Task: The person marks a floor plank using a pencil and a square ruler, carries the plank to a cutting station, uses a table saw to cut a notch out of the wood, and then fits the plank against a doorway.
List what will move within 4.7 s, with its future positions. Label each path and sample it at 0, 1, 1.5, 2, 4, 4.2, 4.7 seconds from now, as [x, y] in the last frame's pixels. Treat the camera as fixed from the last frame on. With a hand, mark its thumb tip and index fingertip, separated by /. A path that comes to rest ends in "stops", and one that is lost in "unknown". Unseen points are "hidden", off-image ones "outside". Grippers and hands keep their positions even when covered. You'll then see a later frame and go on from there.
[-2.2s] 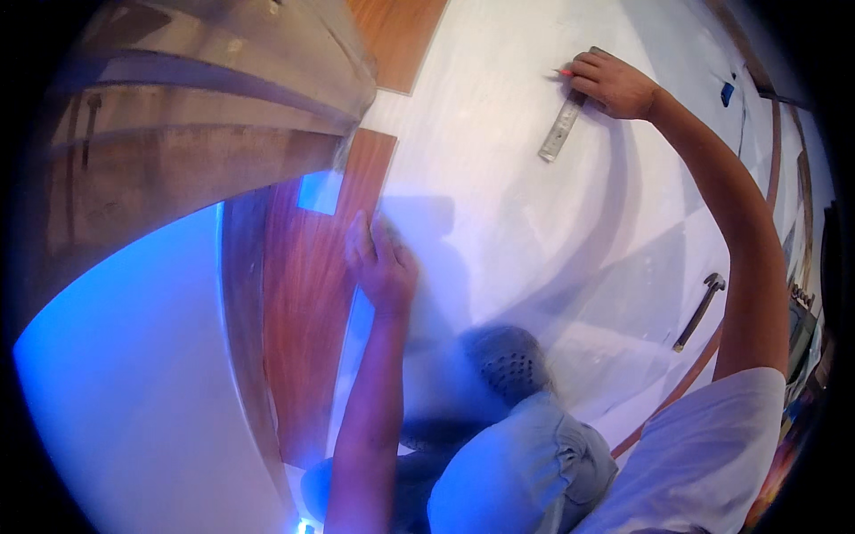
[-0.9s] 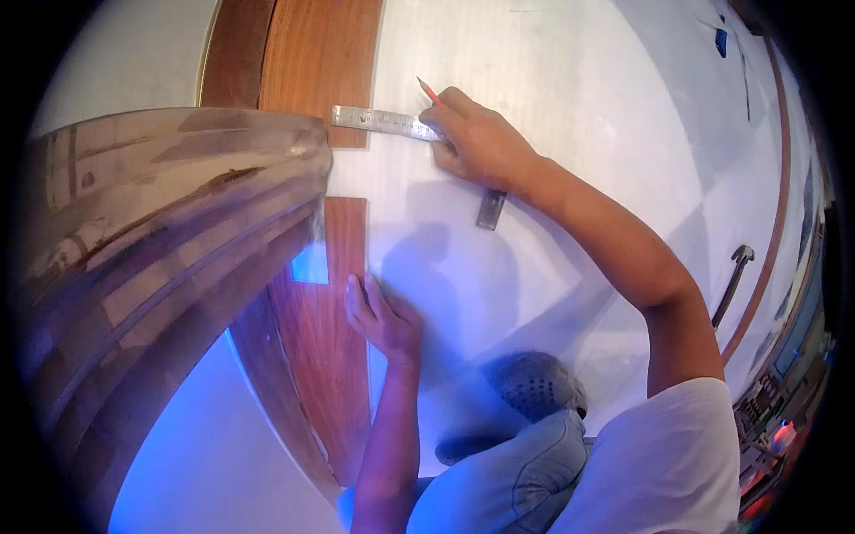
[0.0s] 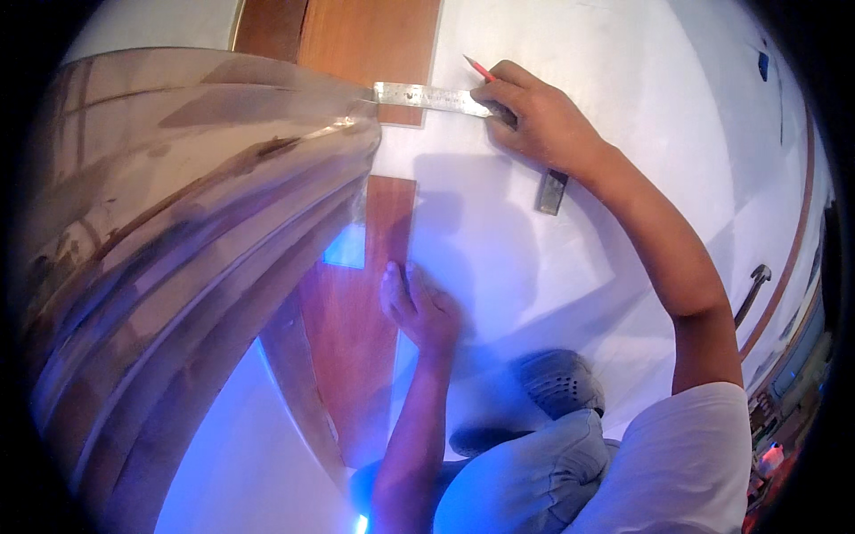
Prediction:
metal square ruler: [454, 101] [455, 100] [460, 103] [458, 104] [443, 196] stops
red pencil: [481, 71] [478, 70] [480, 75] [478, 75] [477, 175] stops
right hand: [500, 120]/[483, 98] [502, 118]/[486, 95] [503, 120]/[488, 101] [502, 121]/[485, 100] [485, 220]/[471, 192] stops

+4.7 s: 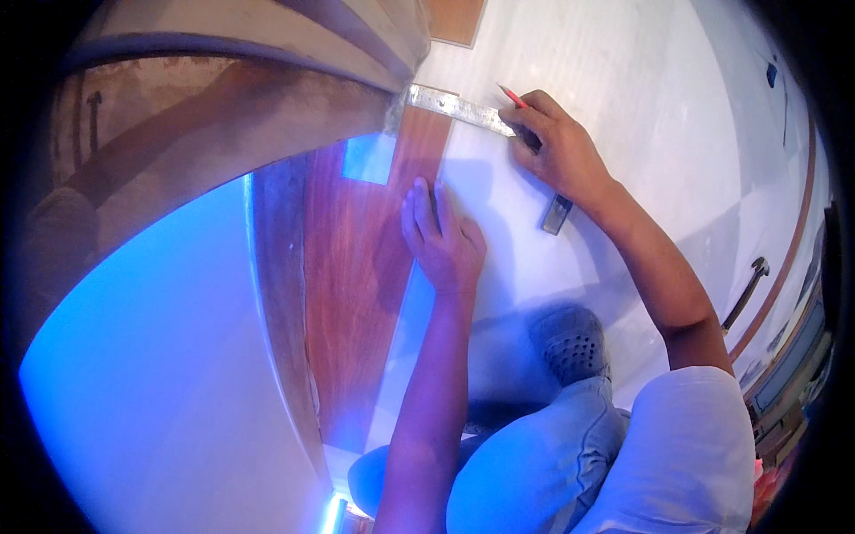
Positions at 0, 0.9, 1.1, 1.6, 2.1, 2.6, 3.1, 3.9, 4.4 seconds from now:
metal square ruler: [481, 116] [482, 116] [482, 116] [482, 116] [481, 116] [485, 119] [486, 119] [532, 144] [536, 163]
red pencil: [514, 99] [514, 97] [514, 97] [515, 98] [516, 97] [519, 102] [527, 100] [441, 107] [430, 71]
left hand: [452, 217]/[437, 184] [453, 217]/[438, 184] [452, 217]/[438, 184] [452, 216]/[437, 184] [456, 195]/[434, 158] [475, 158]/[460, 117] [475, 157]/[474, 117] [480, 160]/[465, 137] [479, 160]/[469, 143]

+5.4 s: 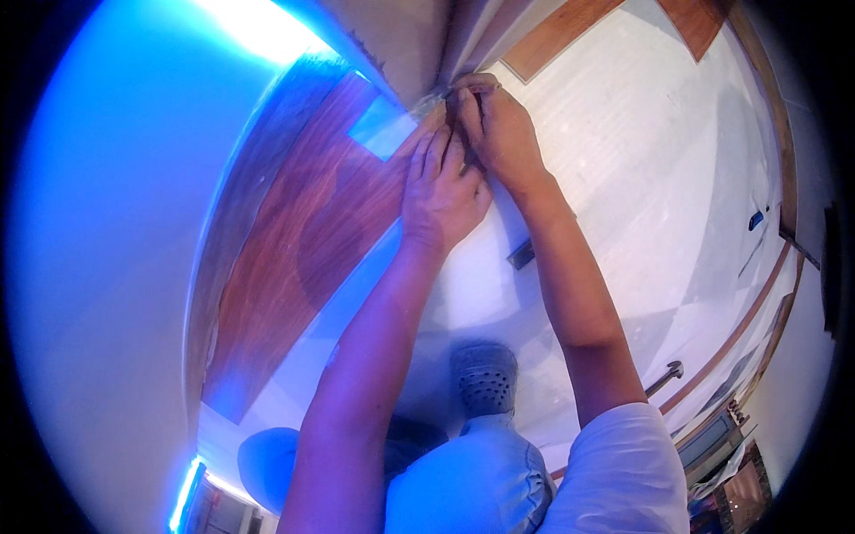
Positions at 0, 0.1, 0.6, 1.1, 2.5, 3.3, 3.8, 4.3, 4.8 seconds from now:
notched wooden floor plank: [305, 227] [305, 227] [305, 227] [305, 227] [280, 247] [294, 241] [300, 247] stops
metal square ruler: [521, 247] [521, 247] [500, 142] [553, 177] [550, 178] [523, 86] [527, 57] [518, 49] [521, 44]
red pencil: [470, 88] [472, 88] [531, 172] [571, 214] [571, 224] [600, 90] [616, 83] [610, 75] [605, 71]
left hand: [481, 179]/[476, 165] [481, 179]/[476, 165] [478, 176]/[489, 140] [418, 193]/[404, 154] [415, 199]/[404, 153] [454, 114]/[459, 111] [460, 111]/[459, 104] [466, 124]/[448, 98] [471, 126]/[449, 96]
right hand: [465, 92]/[465, 88] [463, 92]/[464, 88] [522, 178]/[536, 148] [563, 219]/[579, 194] [560, 229]/[577, 207] [589, 99]/[597, 71] [604, 80]/[612, 67] [602, 65]/[608, 52] [603, 66]/[602, 51]

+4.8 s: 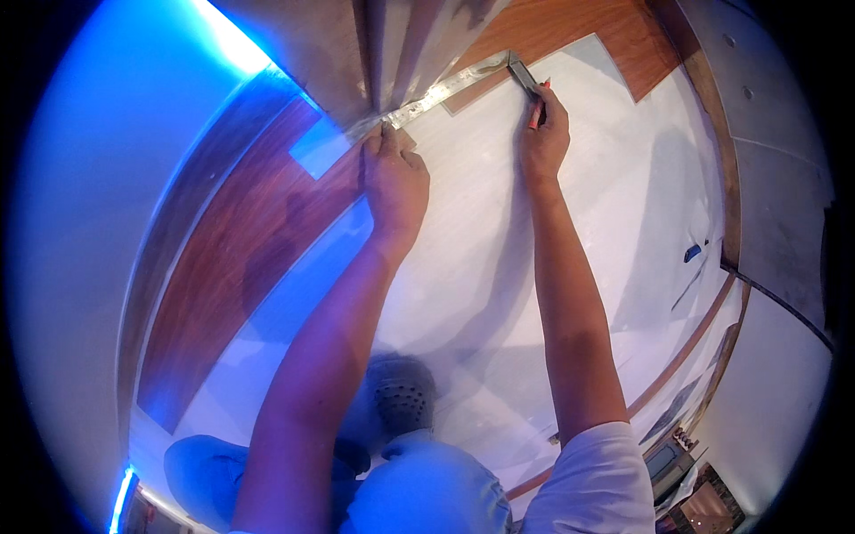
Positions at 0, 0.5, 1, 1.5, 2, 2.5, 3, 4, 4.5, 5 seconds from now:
metal square ruler: [461, 80] [457, 76] [458, 78] [448, 93] [434, 100] [435, 102] [431, 104] [442, 99] [438, 100] [447, 95]
red pencil: [538, 108] [531, 103] [532, 106] [531, 112] [523, 119] [525, 119] [536, 120] [385, 165] [383, 166] [418, 159]
left hand: [403, 152]/[388, 123] [404, 154]/[388, 124] [411, 157]/[386, 125] [417, 176]/[380, 145] [420, 187]/[402, 149] [424, 191]/[404, 150] [428, 188]/[407, 147] [440, 196]/[423, 157] [441, 193]/[423, 152] [424, 198]/[423, 182]
right hand: [537, 104]/[539, 90] [533, 104]/[532, 83] [534, 103]/[532, 85] [530, 108]/[529, 91] [518, 115]/[519, 96] [518, 118]/[517, 98] [526, 116]/[529, 101] [366, 166]/[373, 155] [366, 165]/[374, 156] [419, 156]/[413, 120]

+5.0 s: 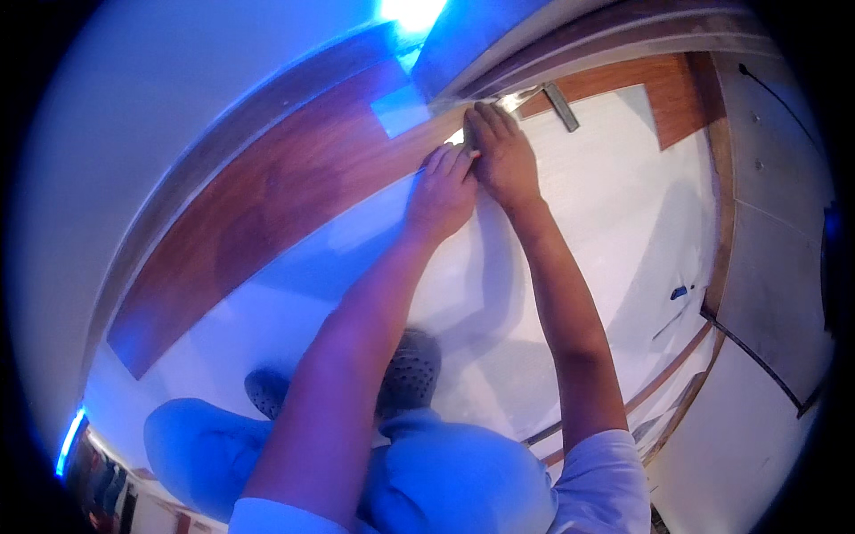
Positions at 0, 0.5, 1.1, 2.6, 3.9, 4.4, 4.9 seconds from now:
notched wooden floor plank: [270, 191] [270, 191] [270, 191] outside outside outside outside
metal square ruler: [518, 99] [543, 142] [503, 119] hidden hidden hidden hidden
red pencil: [473, 147] [487, 158] hidden hidden [111, 518] [161, 529] [129, 523]
left hand: [467, 184]/[469, 169] [291, 268]/[308, 258] [238, 346]/[247, 337] outside outside outside outside
right hand: [475, 145]/[477, 111] [485, 159]/[497, 138] [484, 130]/[468, 125] unknown

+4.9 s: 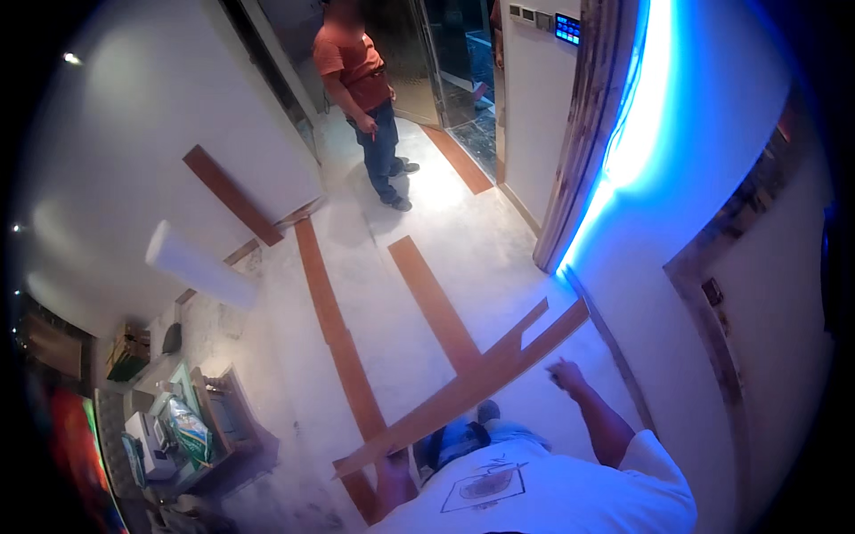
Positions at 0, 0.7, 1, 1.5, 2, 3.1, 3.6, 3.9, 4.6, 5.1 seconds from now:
notched wooden floor plank: [461, 395] [431, 267] [426, 223] [426, 132] [451, 85] [525, 70] [578, 78] [611, 87] [677, 124] [695, 164]
red pencil: [560, 363] [452, 211] [441, 159] [448, 92] [475, 67] [533, 65] [581, 78] [621, 87] [692, 125] [703, 167]
left hand: [389, 444]/[389, 434] [372, 275]/[378, 271] [392, 234]/[401, 235] [416, 127]/[421, 130] [443, 69]/[451, 72] [529, 53]/[535, 61] [583, 59]/[589, 70] [616, 69]/[619, 79] [676, 105]/[680, 115] [688, 144]/[687, 150]
right hand: [551, 374]/[548, 375] [449, 216]/[440, 228] [436, 164]/[436, 168] [441, 93]/[442, 96] [471, 66]/[469, 68] [533, 62]/[533, 64] [579, 74]/[578, 77] [619, 82]/[618, 84] [687, 119]/[685, 123] [702, 162]/[700, 166]

